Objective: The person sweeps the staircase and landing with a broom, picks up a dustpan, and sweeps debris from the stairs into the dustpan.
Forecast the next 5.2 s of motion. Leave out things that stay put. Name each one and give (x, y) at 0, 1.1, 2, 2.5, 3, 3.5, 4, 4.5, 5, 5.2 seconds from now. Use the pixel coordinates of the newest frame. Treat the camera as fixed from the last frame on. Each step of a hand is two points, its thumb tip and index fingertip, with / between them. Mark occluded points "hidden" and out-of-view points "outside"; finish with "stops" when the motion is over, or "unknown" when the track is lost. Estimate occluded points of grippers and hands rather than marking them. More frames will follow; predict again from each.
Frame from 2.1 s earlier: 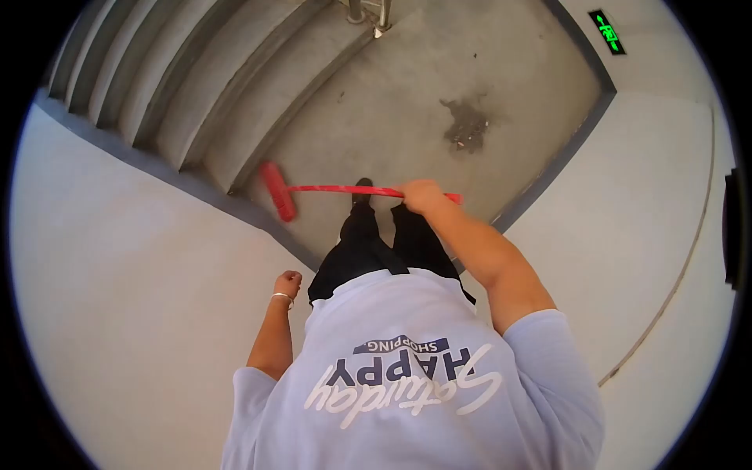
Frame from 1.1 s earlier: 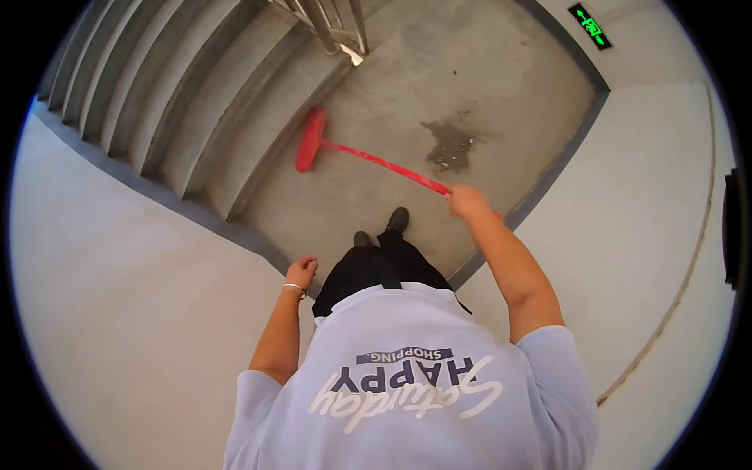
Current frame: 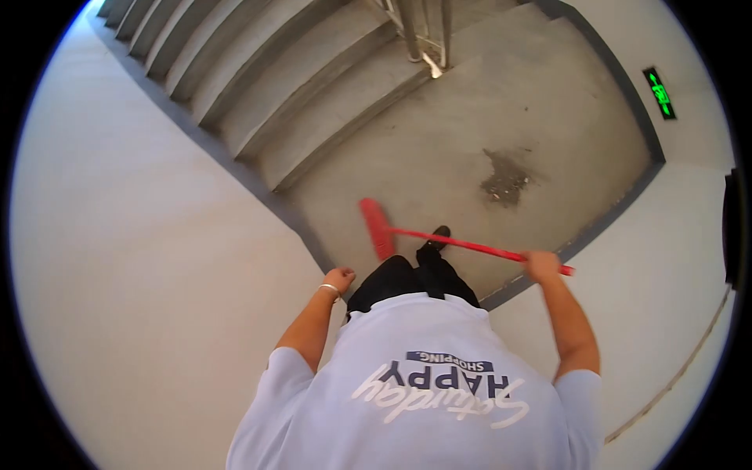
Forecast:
red broom: (441, 239) (312, 171) (412, 119) (449, 123) (457, 128) (456, 144) (356, 198) (286, 165) (206, 167) (198, 186)
left hand: (354, 274)/(351, 273) (361, 179)/(357, 179) (452, 190)/(452, 187) (470, 191)/(470, 188) (473, 197)/(473, 193) (501, 227)/(503, 223) (412, 210)/(407, 205) (341, 158)/(343, 158) (258, 146)/(258, 146) (241, 162)/(238, 167)
right hand: (525, 263)/(521, 254) (378, 162)/(369, 156) (476, 215)/(483, 200) (489, 204)/(497, 189) (477, 212)/(489, 198) (530, 281)/(535, 252) (466, 243)/(465, 224) (327, 101)/(333, 105) (175, 105)/(179, 105) (178, 133)/(180, 132)

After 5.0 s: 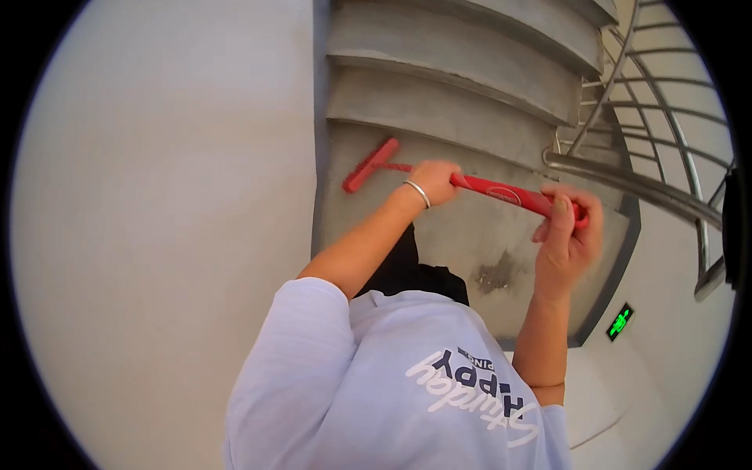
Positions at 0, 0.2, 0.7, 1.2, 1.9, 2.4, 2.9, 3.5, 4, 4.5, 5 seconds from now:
red broom: (404, 168) (346, 148) (362, 164) (377, 177) (354, 217) (303, 239) (317, 288) (293, 329) (317, 405) (386, 427) (346, 390)
left hand: (454, 186)/(452, 184) (405, 155)/(396, 156) (419, 154)/(412, 156) (420, 156)/(416, 159) (409, 191)/(401, 188) (351, 194)/(346, 194) (345, 230)/(346, 237) (295, 277)/(301, 273) (308, 364)/(313, 361) (390, 394)/(393, 395) (368, 363)/(365, 373)
right hand: (561, 197)/(557, 196) (481, 158)/(480, 155) (508, 157)/(505, 156) (507, 132)/(504, 133) (464, 153)/(460, 157) (330, 191)/(334, 192) (331, 263)/(331, 258) (278, 389)/(273, 387) (320, 450)/(317, 450) (407, 459)/(408, 460) (319, 386)/(318, 381)

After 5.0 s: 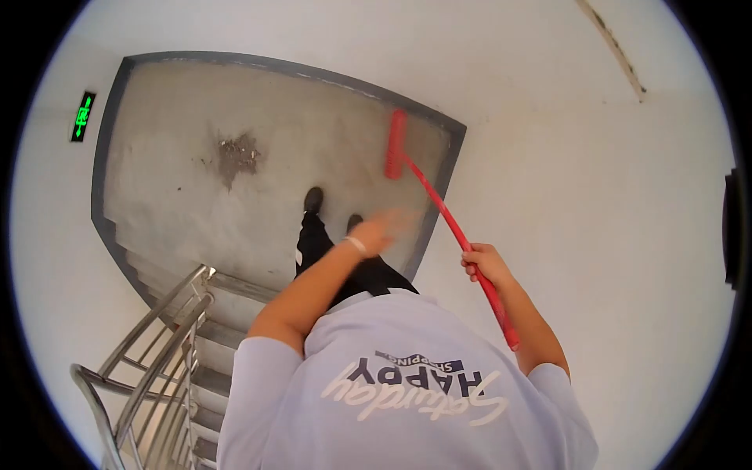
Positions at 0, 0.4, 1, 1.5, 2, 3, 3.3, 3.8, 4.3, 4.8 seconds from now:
red broom: (436, 199) (422, 179) (353, 183) (249, 200) (320, 199) (147, 159) (98, 181) (159, 169) (127, 209) (205, 148)
left hand: (392, 242)/(402, 215) (232, 286)/(233, 285) (207, 296)/(212, 296) (219, 312)/(222, 312) (207, 308)/(210, 307) (84, 354)/(81, 353) (150, 333)/(148, 330) (221, 347)/(224, 347) (186, 324)/(190, 321) (251, 310)/(256, 310)
right hand: (463, 255)/(462, 255) (416, 200)/(419, 201) (375, 232)/(375, 226) (258, 225)/(260, 226) (326, 219)/(328, 221) (189, 178)/(196, 177) (112, 175)/(117, 176) (177, 144)/(184, 135) (158, 187)/(154, 182) (259, 74)/(252, 77)

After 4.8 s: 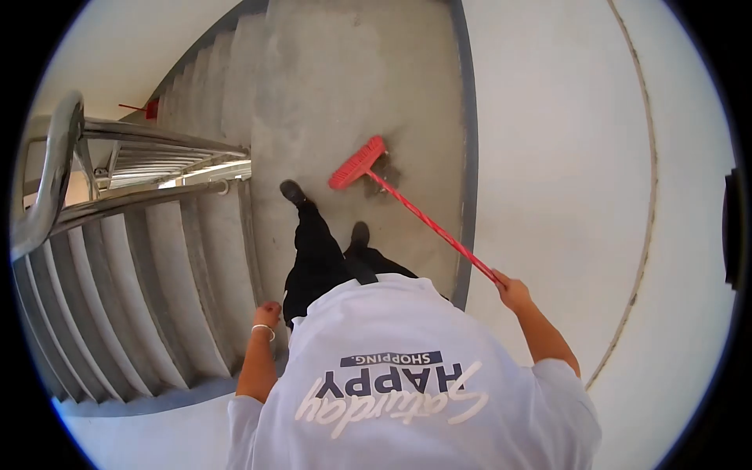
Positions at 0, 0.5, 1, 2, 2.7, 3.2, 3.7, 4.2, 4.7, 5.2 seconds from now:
red broom: (419, 214) (418, 80) (414, 171) outside outside (463, 6) (476, 41) (454, 93) (450, 108) (366, 106)
left hand: (278, 305)/(278, 306) (247, 253)/(246, 254) (252, 145)/(249, 145) (252, 68)/(250, 74) outside outside outside outside outside outside
right hand: (499, 285)/(494, 272) (438, 126)/(433, 123) (440, 267)/(441, 261) outside (497, 1)/(498, 5) (486, 36)/(488, 41) (504, 80)/(503, 87) (439, 132)/(441, 141) (369, 93)/(378, 111) (265, 67)/(267, 84)

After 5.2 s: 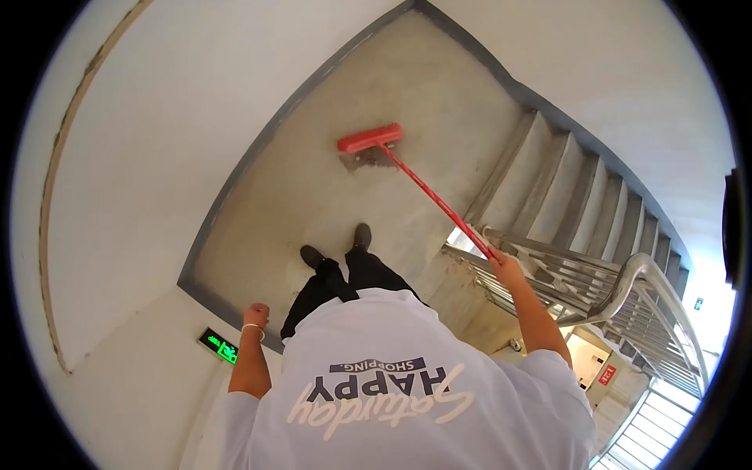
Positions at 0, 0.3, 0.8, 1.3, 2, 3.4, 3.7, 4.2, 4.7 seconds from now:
red broom: (425, 188) (436, 126) (449, 204) (477, 205) (419, 280) (460, 308) (487, 291) (476, 296) (459, 329)
left hand: (267, 304)/(268, 308) (284, 282)/(282, 280) (289, 276)/(288, 280) (293, 192)/(291, 193) (360, 183)/(355, 183) (452, 318)/(454, 312) (474, 306)/(475, 303) (468, 305)/(467, 301) (457, 332)/(456, 326)
right hand: (491, 260)/(491, 248) (461, 193)/(461, 187) (479, 283)/(474, 276) (452, 240)/(445, 245) (364, 362)/(358, 353) (462, 425)/(461, 419) (409, 419)/(405, 416) (427, 405)/(424, 402) (497, 396)/(499, 389)

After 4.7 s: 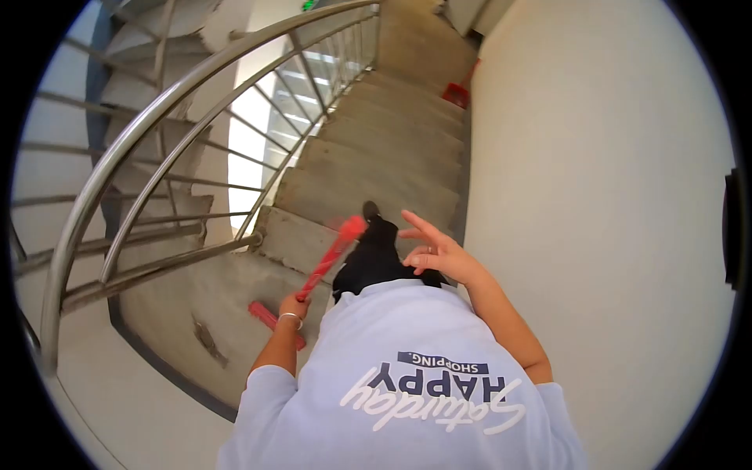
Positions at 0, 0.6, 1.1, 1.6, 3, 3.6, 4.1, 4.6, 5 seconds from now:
red broom: (308, 288) (286, 240) (288, 231) (304, 213) (245, 186) (216, 216) (216, 296) (214, 280) (236, 293)
left hand: (310, 298)/(304, 296) (320, 233)/(314, 237) (314, 216)/(308, 219) (326, 206)/(321, 208) (253, 176)/(253, 183) (229, 209)/(230, 212) (206, 296)/(209, 300) (195, 284)/(197, 290) (223, 293)/(226, 297)
right hand: (416, 255)/(407, 221) (377, 137)/(374, 152) (363, 131)/(362, 144) (392, 123)/(387, 134) (206, 92)/(215, 99) (157, 148)/(160, 154) (226, 159)/(219, 167) (303, 121)/(303, 122) (303, 113)/(302, 114)

